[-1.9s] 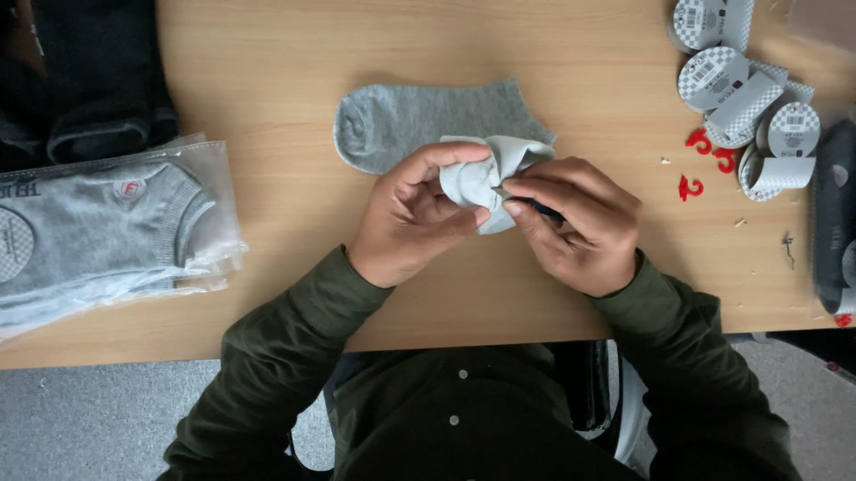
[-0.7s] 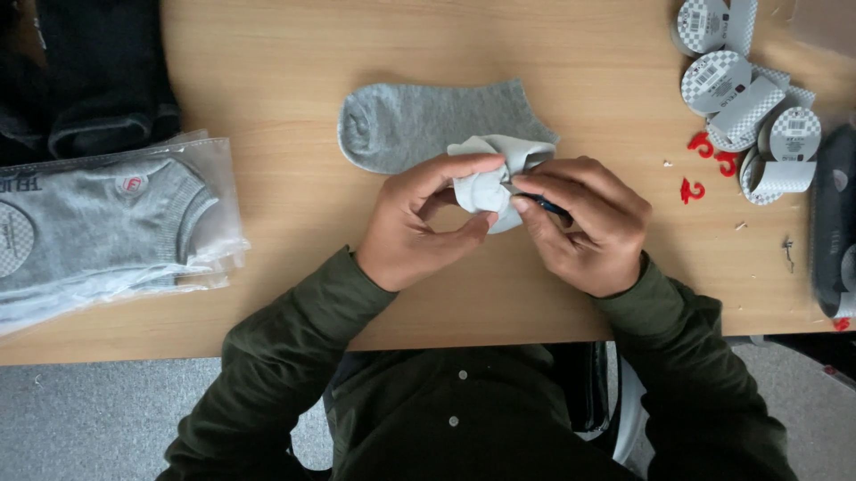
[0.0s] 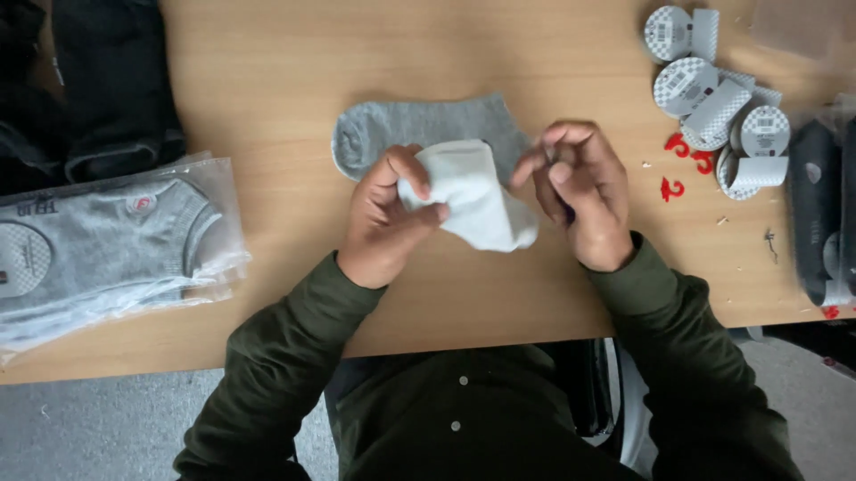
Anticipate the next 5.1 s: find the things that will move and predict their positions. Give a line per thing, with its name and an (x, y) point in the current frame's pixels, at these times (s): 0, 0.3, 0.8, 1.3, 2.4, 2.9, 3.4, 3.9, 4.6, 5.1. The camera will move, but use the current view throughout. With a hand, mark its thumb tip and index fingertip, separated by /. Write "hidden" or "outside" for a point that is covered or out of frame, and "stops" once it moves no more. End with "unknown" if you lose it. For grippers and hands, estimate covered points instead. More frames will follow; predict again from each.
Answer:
white ankle sock: (471, 196) (451, 229) (484, 219) (477, 194) stops
blue-handled thread snips: (558, 180) (512, 187) (576, 167) (555, 199) (510, 219) (511, 220) (514, 222) stops
left hand: (446, 204)/(426, 198) (411, 213)/(401, 190) (438, 215)/(438, 138) (456, 196)/(466, 205) (472, 212)/(472, 197) (472, 212)/(470, 203) stops
right hand: (561, 165)/(550, 141) (503, 216)/(492, 165) (531, 194)/(528, 190) (513, 181)/(507, 178) (493, 229)/(497, 202) (493, 223)/(494, 204) (494, 223)/(495, 206) (496, 225)/(503, 198) (497, 227)/(499, 204) (495, 226)/(500, 207)

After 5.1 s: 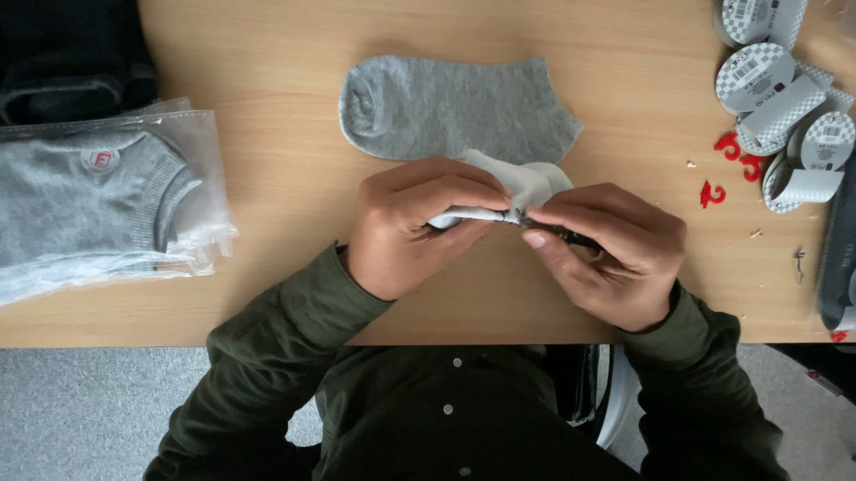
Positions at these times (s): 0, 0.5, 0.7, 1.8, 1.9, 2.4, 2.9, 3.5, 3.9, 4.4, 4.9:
white ankle sock: (516, 190) (517, 187) (515, 187) (505, 202) (504, 206) (517, 189) (520, 187) (522, 185) (487, 210) (496, 232) (473, 184)
blue-handled thread snips: (559, 230) (571, 227) (568, 235) (629, 198) (595, 222) (558, 215) (561, 220) (571, 217) (561, 226) (567, 206) (606, 177)
left hand: (505, 218)/(505, 205) (506, 214)/(503, 204) (504, 211)/(502, 198) (497, 184)/(504, 172) (499, 185)/(506, 177) (499, 207)/(515, 185) (502, 210)/(508, 190) (503, 206)/(511, 194) (473, 159)/(474, 182) (503, 206)/(510, 194) (430, 153)/(438, 110)
right hand: (529, 232)/(538, 211) (542, 221)/(544, 205) (531, 233)/(545, 206) (613, 205)/(625, 169) (568, 219)/(580, 192) (532, 213)/(541, 188) (534, 209)/(538, 196) (535, 208)/(538, 191) (530, 236)/(529, 202) (531, 195)/(534, 179) (599, 125)/(567, 124)

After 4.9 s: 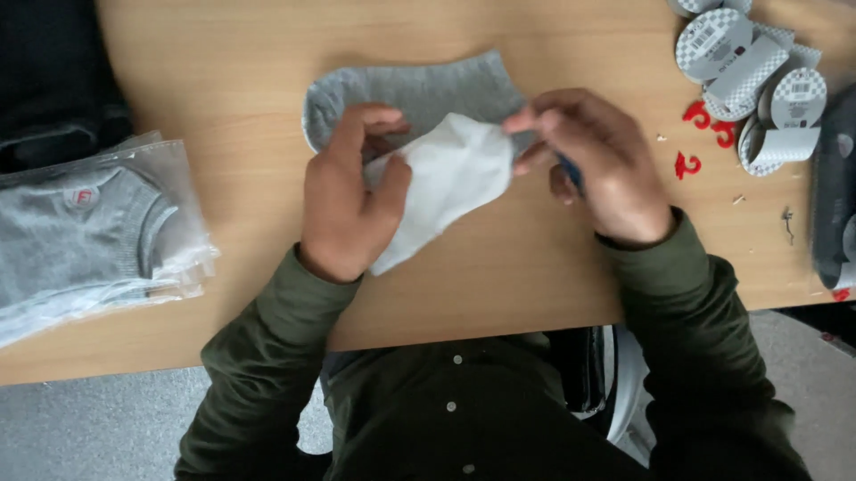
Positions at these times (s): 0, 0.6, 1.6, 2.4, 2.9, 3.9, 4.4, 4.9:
white ankle sock: (439, 184) (459, 217) (465, 207) (465, 212) (454, 204) (460, 210) (437, 206) (450, 194)
blue-handled thread snips: (567, 163) hidden (546, 170) (545, 168) (590, 150) (531, 178) (505, 191) (580, 190)
left hand: (393, 160)/(395, 117) (449, 187)/(452, 187) (450, 204)/(493, 173) (446, 206)/(495, 183) (449, 195)/(478, 166) (421, 177)/(405, 140) (414, 170)/(388, 155) (412, 169)/(413, 156)
right hand: (551, 113)/(524, 116) (515, 155)/(496, 156) (511, 166)/(521, 136) (510, 164)/(514, 141) (594, 109)/(563, 92) (531, 145)/(507, 126) (480, 202)/(465, 173) (542, 196)/(547, 163)

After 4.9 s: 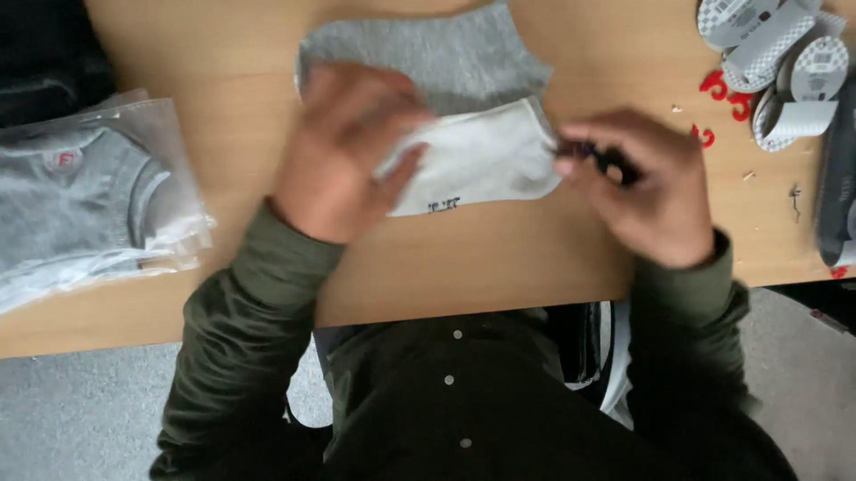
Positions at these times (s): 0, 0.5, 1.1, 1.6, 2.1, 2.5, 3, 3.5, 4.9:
white ankle sock: (461, 160) (492, 167) (556, 336) (538, 471) (516, 461) (494, 437) (498, 458) (482, 453) outside
blue-handled thread snips: (598, 158) (595, 217) (656, 286) (668, 415) (576, 434) (561, 401) (579, 443) outside outside
left hand: (421, 133)/(424, 117) (483, 178)/(480, 180) (531, 362)/(532, 355) outside outside (468, 437)/(441, 426) (491, 463)/(475, 436) (489, 467)/(460, 454) outside/(498, 462)
right hand: (556, 164)/(564, 129) (607, 196)/(602, 176) (601, 288)/(591, 286) (613, 403)/(620, 358) (525, 428)/(530, 413) (518, 402)/(518, 375) (605, 450)/(553, 382) outside/(537, 453) (536, 472)/(551, 472)

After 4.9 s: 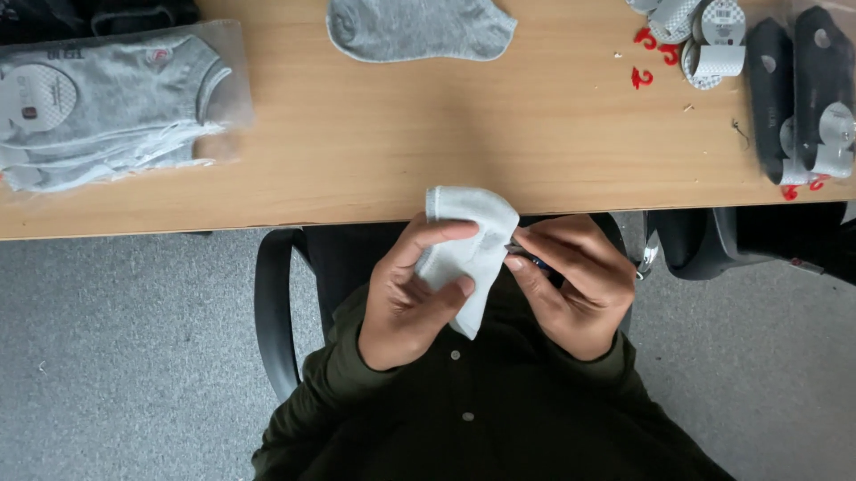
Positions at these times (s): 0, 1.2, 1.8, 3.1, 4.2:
white ankle sock: (468, 254) (476, 260) (476, 259) (461, 227) (422, 137)
blue-handled thread snips: (532, 259) (533, 263) (557, 264) hidden (512, 142)
left hand: (473, 280)/(471, 226) (477, 284)/(481, 230) (472, 282)/(474, 225) (463, 245)/(447, 182) (406, 138)/(368, 94)
right hand: (506, 250)/(515, 231) (503, 256)/(515, 242) (533, 256)/(534, 237) (512, 196)/(506, 238) (487, 137)/(485, 130)

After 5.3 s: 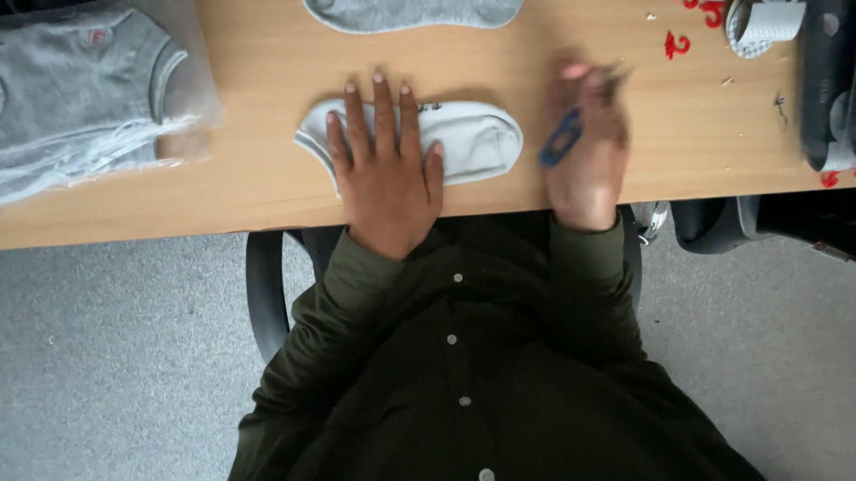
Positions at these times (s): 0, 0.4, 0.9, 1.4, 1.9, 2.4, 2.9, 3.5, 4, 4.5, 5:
white ankle sock: (421, 142) (430, 141) (431, 149) (451, 162) (444, 138) (440, 137) (434, 141) (438, 169) (442, 177) (445, 169) (437, 162)
blue-handled thread snips: (575, 123) (547, 128) (600, 154) (589, 139) (545, 126) (576, 131) (488, 131) (474, 184) (476, 182) (471, 204) (453, 183)
left hand: (441, 142)/(406, 83) (451, 162)/(423, 101) (423, 239)/(400, 161) (372, 150)/(370, 133) (452, 165)/(442, 109) (334, 146)/(311, 109) (384, 161)/(366, 136) (430, 211)/(419, 143) (419, 202)/(426, 150) (414, 210)/(407, 120) (410, 197)/(401, 133)
right hand: (608, 77)/(585, 80) (558, 87)/(544, 93) (567, 137)/(544, 144) (538, 128)/(543, 123) (517, 104)/(519, 95) (578, 92)/(551, 81) (486, 129)/(465, 98) (446, 175)/(451, 142) (456, 175)/(462, 160) (440, 197)/(446, 176) (440, 190)/(449, 161)

